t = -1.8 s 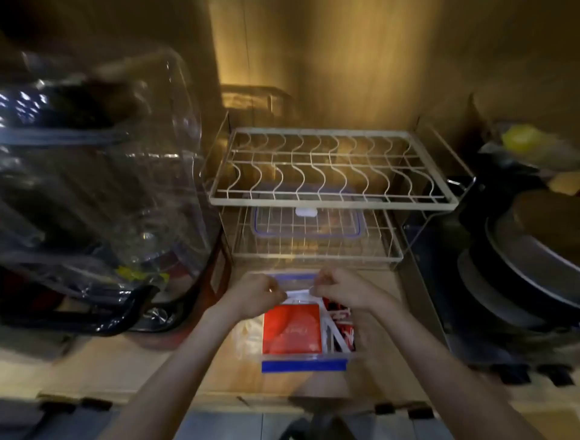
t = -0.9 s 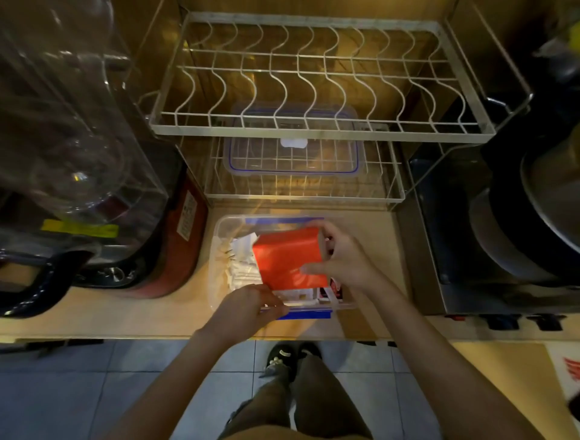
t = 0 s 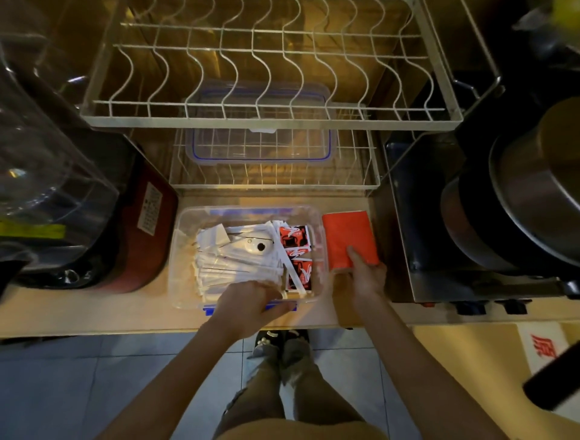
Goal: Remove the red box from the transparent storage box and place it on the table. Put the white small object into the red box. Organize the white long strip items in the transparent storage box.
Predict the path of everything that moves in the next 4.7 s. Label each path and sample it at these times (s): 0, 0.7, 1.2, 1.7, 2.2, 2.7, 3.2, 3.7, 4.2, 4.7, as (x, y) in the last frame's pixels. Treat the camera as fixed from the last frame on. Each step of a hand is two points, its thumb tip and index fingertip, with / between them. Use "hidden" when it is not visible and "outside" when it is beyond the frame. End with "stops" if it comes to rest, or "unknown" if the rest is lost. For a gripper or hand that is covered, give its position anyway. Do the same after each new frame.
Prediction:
white square charger: (213, 238) (213, 238) (223, 233) (300, 202) (354, 221) (353, 223) (348, 222) stops
white oval earbud case: (253, 246) (253, 246) (254, 244) (325, 220) (354, 251) (351, 252) stops
stack of red and black sachets: (295, 252) (295, 252) (295, 252) (295, 252) (295, 252) (295, 252) (295, 252) (288, 250) (283, 248) (280, 220)
left hand: (295, 305)/(286, 292) (224, 243)/(219, 226) (212, 244)/(213, 221) (295, 212)/(289, 207) (345, 227)/(353, 209) (348, 234)/(350, 213) (283, 227)/(285, 228) (275, 268)/(279, 239) (272, 266)/(276, 238) (262, 242)/(266, 232)
right hand: (345, 247)/(369, 256) (251, 253)/(254, 219) (259, 247)/(258, 225) (315, 231)/(325, 211) (342, 259)/(358, 241) (339, 260)/(357, 238) (327, 226)/(323, 221) (282, 247)/(287, 213) (293, 243)/(294, 209) (290, 222)/(285, 218)

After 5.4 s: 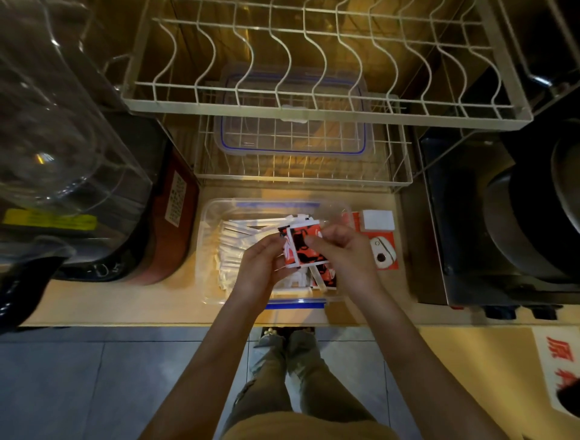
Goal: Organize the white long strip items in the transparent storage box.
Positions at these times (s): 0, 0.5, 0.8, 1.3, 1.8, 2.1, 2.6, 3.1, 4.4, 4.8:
stack of red and black sachets: (304, 244) (283, 254) (279, 250) (284, 251) (302, 251) (296, 250) (292, 249) (295, 247) (340, 241) (335, 251)
left hand: (286, 240)/(296, 237) (277, 253)/(280, 247) (273, 250)/(270, 237) (276, 248)/(275, 231) (285, 247)/(278, 218) (275, 252)/(276, 221) (284, 251)/(287, 237) (285, 244)/(284, 229) (290, 271)/(288, 271) (317, 247)/(324, 242)
right hand: (307, 239)/(309, 243) (331, 247)/(318, 247) (321, 264)/(316, 240) (316, 264)/(313, 248) (301, 255)/(307, 231) (292, 257)/(309, 232) (297, 253)/(296, 251) (300, 247)/(293, 239) (347, 242)/(342, 238) (341, 248)/(337, 245)

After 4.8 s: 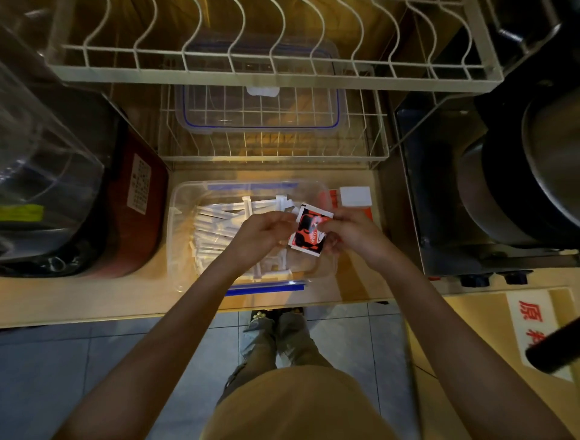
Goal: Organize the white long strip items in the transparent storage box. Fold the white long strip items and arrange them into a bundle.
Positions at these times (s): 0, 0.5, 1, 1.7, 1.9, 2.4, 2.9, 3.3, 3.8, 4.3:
stack of red and black sachets: (311, 230) (301, 251) (309, 254) (299, 256) stops
bundle of white wrapped straws: (236, 232) (236, 232) (236, 232) (236, 232) (236, 232) (246, 237) (244, 243) (245, 239) (247, 238) (247, 234)
left hand: (292, 227)/(300, 222) (297, 255)/(292, 246) (302, 247)/(296, 247) (288, 254)/(293, 244) (253, 239)/(258, 232) (227, 228)/(234, 223) (198, 213)/(214, 203) (261, 267)/(259, 205) (264, 272)/(269, 203) (250, 236)/(253, 209)
right hand: (318, 227)/(313, 224) (337, 230)/(332, 227) (331, 235)/(334, 231) (334, 229)/(335, 224) (310, 219)/(304, 216) (252, 244)/(256, 246) (266, 245)/(259, 243) (286, 233)/(277, 225) (292, 242)/(285, 224) (291, 236)/(291, 234)

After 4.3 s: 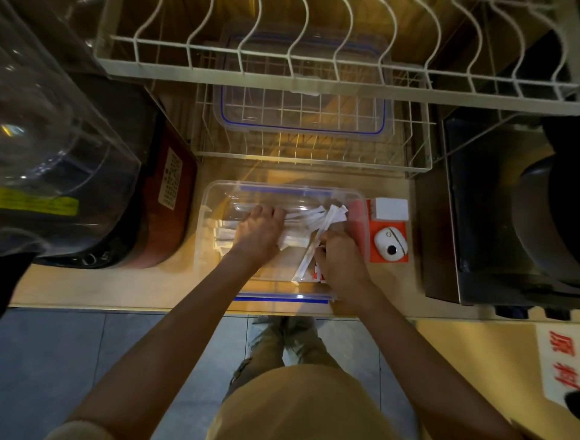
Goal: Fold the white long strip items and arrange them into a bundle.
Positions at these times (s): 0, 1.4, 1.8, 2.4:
bundle of white wrapped straws: (270, 234) (295, 230) (303, 223) (262, 220)
left hand: (275, 239)/(280, 211) (298, 241)/(297, 222) (293, 243)/(295, 223) (294, 235)/(293, 215)
right hand: (319, 243)/(318, 241) (319, 194)/(311, 205) (341, 183)/(325, 198) (314, 199)/(304, 219)

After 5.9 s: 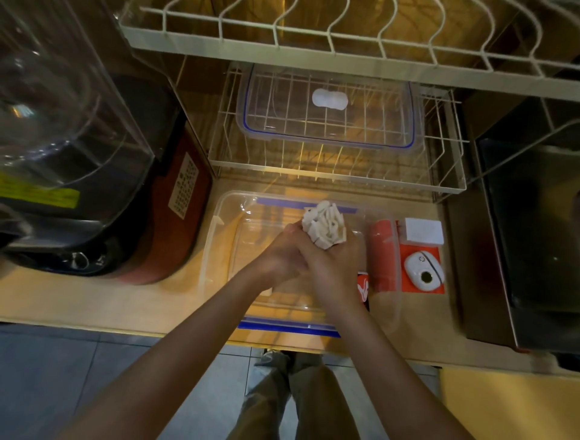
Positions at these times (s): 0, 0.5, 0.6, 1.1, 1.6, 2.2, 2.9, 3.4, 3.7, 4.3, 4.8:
bundle of white wrapped straws: (323, 227) (313, 232) (326, 229) (299, 271) (287, 287) (293, 291) (294, 294) stops
right hand: (287, 229)/(303, 221) (280, 236)/(293, 226) (287, 233)/(301, 223) (290, 291)/(289, 246) (287, 308)/(284, 280) (315, 273)/(292, 268) (323, 248)/(312, 283) (325, 243)/(317, 272) (317, 241)/(316, 261) (320, 247)/(317, 267) (325, 263)/(321, 283)

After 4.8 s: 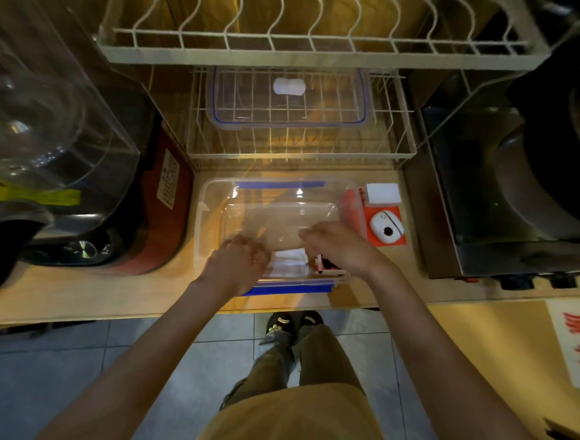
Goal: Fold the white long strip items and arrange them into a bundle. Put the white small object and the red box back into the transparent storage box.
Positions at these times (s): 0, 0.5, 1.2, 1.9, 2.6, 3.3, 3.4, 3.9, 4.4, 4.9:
red box: (375, 216) (375, 216) (375, 216) (375, 216) (375, 216) (375, 216) (375, 216) (378, 219) (397, 193) (330, 176)
white square charger: (382, 193) (382, 193) (387, 195) (309, 207) (304, 210) (306, 216) stops
white oval earbud case: (387, 227) (387, 227) (381, 228) (345, 194) (334, 207) (325, 217) (325, 217) (325, 217) (325, 217) hidden
bundle of white wrapped straws: (284, 263) (269, 266) stops
left hand: (266, 249)/(262, 253) (317, 206)/(318, 202) (376, 201)/(380, 189) (317, 225)/(305, 208) (308, 220)/(294, 207) (308, 213)/(297, 200) (326, 196)/(322, 189) (388, 188)/(374, 181) (402, 168)/(400, 150) (313, 167)/(297, 141)
right hand: (300, 229)/(300, 247) (376, 204)/(380, 197) (378, 233)/(395, 211) (348, 202)/(348, 173) (324, 218)/(321, 193) (345, 198)/(336, 184) (382, 190)/(375, 183) (405, 235)/(395, 241) (414, 212)/(403, 208) (379, 162)/(372, 153)

